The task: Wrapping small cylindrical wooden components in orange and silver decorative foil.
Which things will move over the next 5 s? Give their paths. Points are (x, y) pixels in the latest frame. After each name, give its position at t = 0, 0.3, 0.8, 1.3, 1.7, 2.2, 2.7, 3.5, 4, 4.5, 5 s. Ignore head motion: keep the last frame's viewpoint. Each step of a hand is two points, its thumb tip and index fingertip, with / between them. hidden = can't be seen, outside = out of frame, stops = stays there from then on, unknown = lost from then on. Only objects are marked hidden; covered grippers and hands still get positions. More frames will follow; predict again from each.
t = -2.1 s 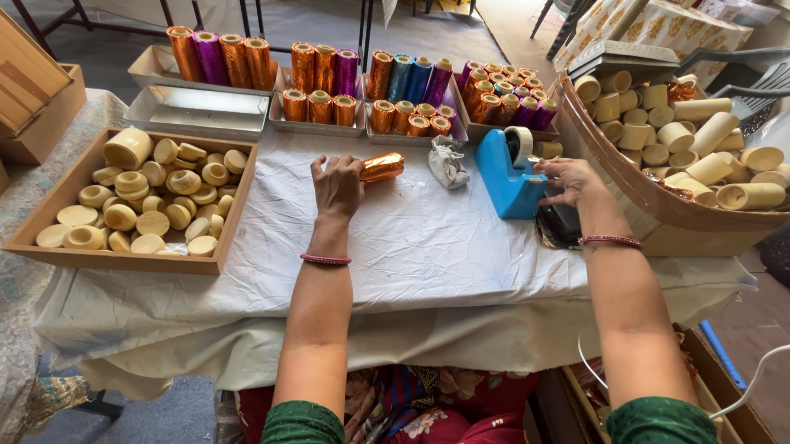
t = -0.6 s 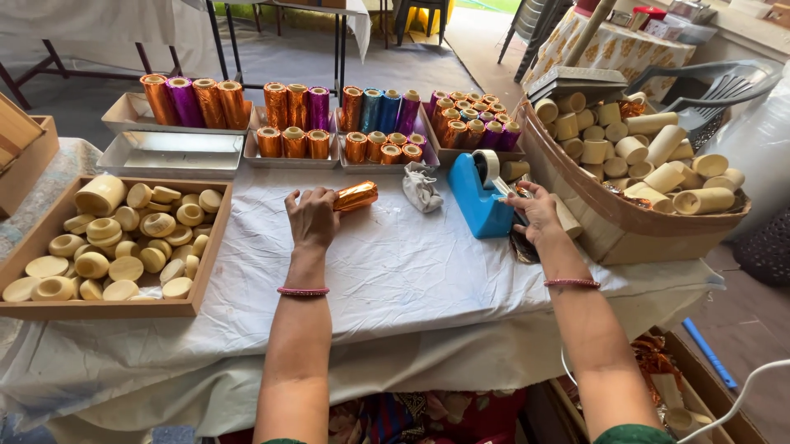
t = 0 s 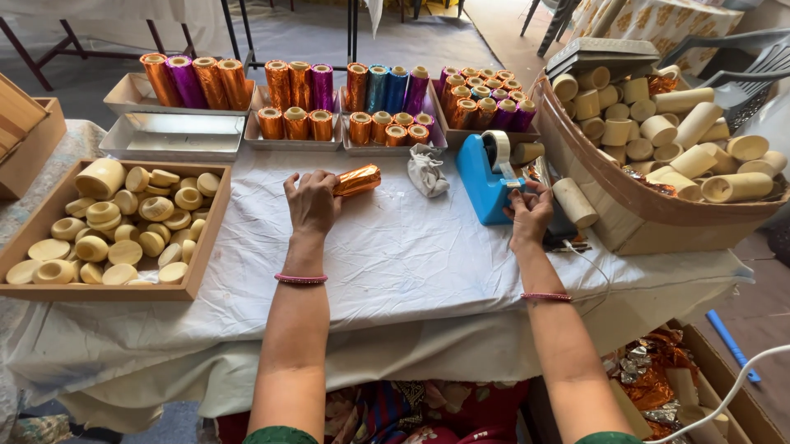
left hand: (340, 196)/(337, 181) (339, 194)/(338, 179) (336, 190)/(336, 180) (329, 194)/(333, 185) (323, 191)/(328, 183) (331, 190)/(326, 160) (327, 192)/(330, 184) (340, 182)/(336, 178) (334, 179)/(332, 174) (331, 176)/(332, 173) (330, 187)/(333, 146)
right hand: (512, 190)/(526, 182) (513, 190)/(526, 188) (496, 193)/(505, 195) (349, 169)/(353, 150) (350, 173)/(359, 154) (350, 170)/(358, 157) (360, 164)/(361, 153) (342, 182)/(331, 154) (341, 184)/(355, 147) (343, 186)/(345, 180) (344, 181)/(346, 181)

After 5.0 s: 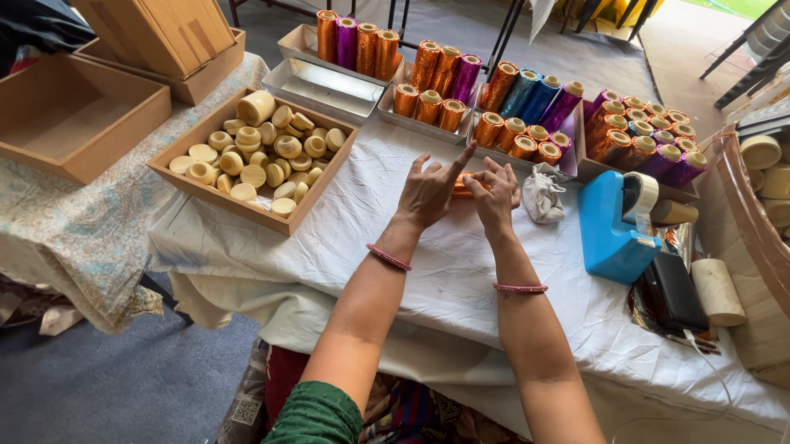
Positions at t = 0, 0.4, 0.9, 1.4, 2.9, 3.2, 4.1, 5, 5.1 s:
orange foil-wrapped cylinder: (463, 186) (464, 183) (466, 181) (469, 181) (461, 163) (473, 164) (479, 166) (464, 183) (463, 184)
left hand: (450, 181)/(470, 142) (452, 183)/(470, 141) (448, 181)/(464, 137) (446, 182)/(467, 138) (463, 172)/(441, 131) (467, 174)/(451, 135) (470, 193)/(461, 146) (469, 186)/(463, 157) (469, 187)/(464, 159)
right hand: (464, 179)/(465, 180) (459, 179)/(463, 184) (461, 187)/(484, 184) (459, 182)/(487, 172) (488, 166)/(482, 168) (496, 165)/(485, 163) (494, 165)/(505, 162) (463, 180)/(475, 167) (463, 184)/(474, 167)

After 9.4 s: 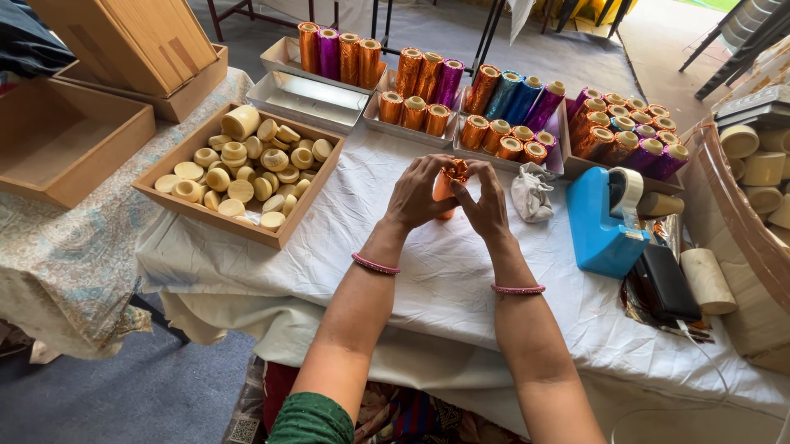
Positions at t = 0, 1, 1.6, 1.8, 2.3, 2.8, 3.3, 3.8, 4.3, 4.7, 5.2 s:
orange foil-wrapped cylinder: (447, 189) (443, 194) (433, 199) (428, 196) (437, 195) (431, 197) (442, 202) (442, 202) (451, 195) (446, 200) (444, 202)
small round wooden cap: hidden hidden hidden hidden hidden hidden hidden hidden (488, 162) (460, 164) (451, 172)
left hand: (460, 196)/(450, 163) (455, 190)/(451, 174) (450, 198)/(448, 171) (445, 197)/(440, 172) (411, 188)/(422, 161) (241, 178)/(244, 180) (294, 142)/(281, 124) (491, 180)/(488, 159) (454, 179)/(445, 164) (450, 175)/(447, 173) (436, 174)/(441, 151)
right hand: (451, 183)/(466, 172) (443, 184)/(455, 175) (446, 183)/(458, 185) (441, 184)/(455, 184) (445, 174)/(454, 180) (438, 176)/(442, 172) (437, 178)/(453, 161) (482, 174)/(494, 164) (491, 164)/(492, 154) (456, 177)/(459, 166) (452, 184)/(451, 173)

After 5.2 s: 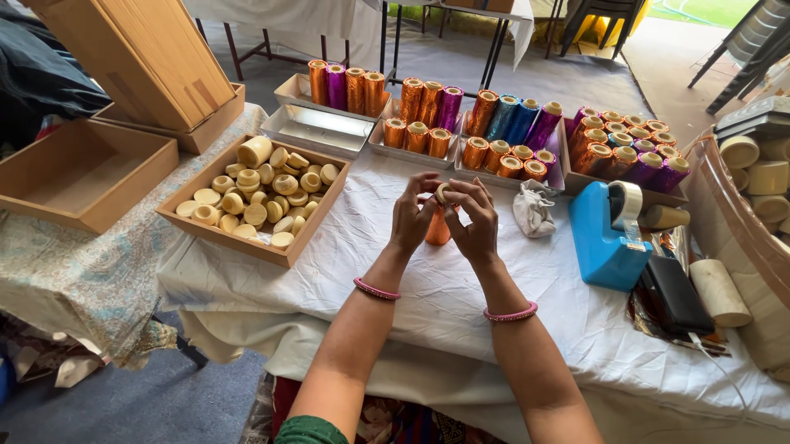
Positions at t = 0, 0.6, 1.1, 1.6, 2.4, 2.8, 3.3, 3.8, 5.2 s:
orange foil-wrapped cylinder: (438, 221) (437, 221) (437, 222) (445, 221) (433, 206) (432, 202) (431, 202) (445, 209) (411, 168)
small round wooden cap: (444, 192) hidden hidden hidden (431, 181) (423, 180) (423, 181) (451, 191) (419, 156)
left hand: (432, 195)/(436, 173) (433, 191)/(443, 181) (437, 192)/(444, 185) (446, 200)/(453, 187) (447, 196)/(421, 160) (445, 189)/(405, 160) (450, 195)/(402, 162) (451, 232)/(429, 184) (421, 194)/(397, 165)
right hand: (446, 204)/(444, 194) (449, 202)/(444, 194) (448, 203)/(442, 197) (462, 202)/(465, 172) (465, 211)/(459, 206) (468, 201)/(468, 193) (433, 228)/(447, 198) (441, 240)/(447, 196) (440, 118)/(479, 56)

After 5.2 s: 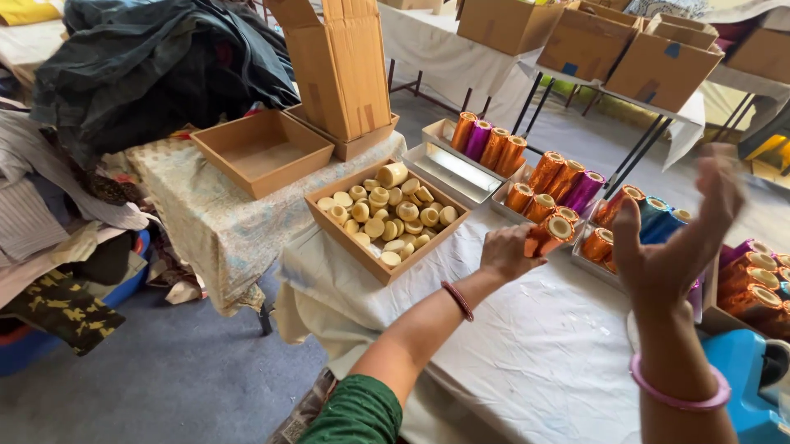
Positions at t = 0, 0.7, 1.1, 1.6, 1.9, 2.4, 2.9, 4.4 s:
orange foil-wrapped cylinder: (549, 236) (518, 213) (545, 227) (582, 247) (626, 249) (666, 232) (654, 236) (633, 234)
small round wooden cap: (560, 227) (525, 202) (551, 217) (587, 238) (634, 242) (679, 220) (666, 225) (644, 219)
left hand: (548, 263)/(533, 227) (516, 238)/(503, 207) (567, 263)/(560, 244) (579, 277)/(564, 242) (597, 301)/(585, 238) (589, 284)/(571, 233) (589, 283)/(576, 237) (530, 274)/(531, 252)
right hand: (627, 205)/(709, 163) (555, 202)/(638, 163) (542, 223)/(584, 178) (572, 272)/(625, 221) (593, 266)/(619, 240) (644, 234)/(682, 226) (635, 238)/(681, 229) outside

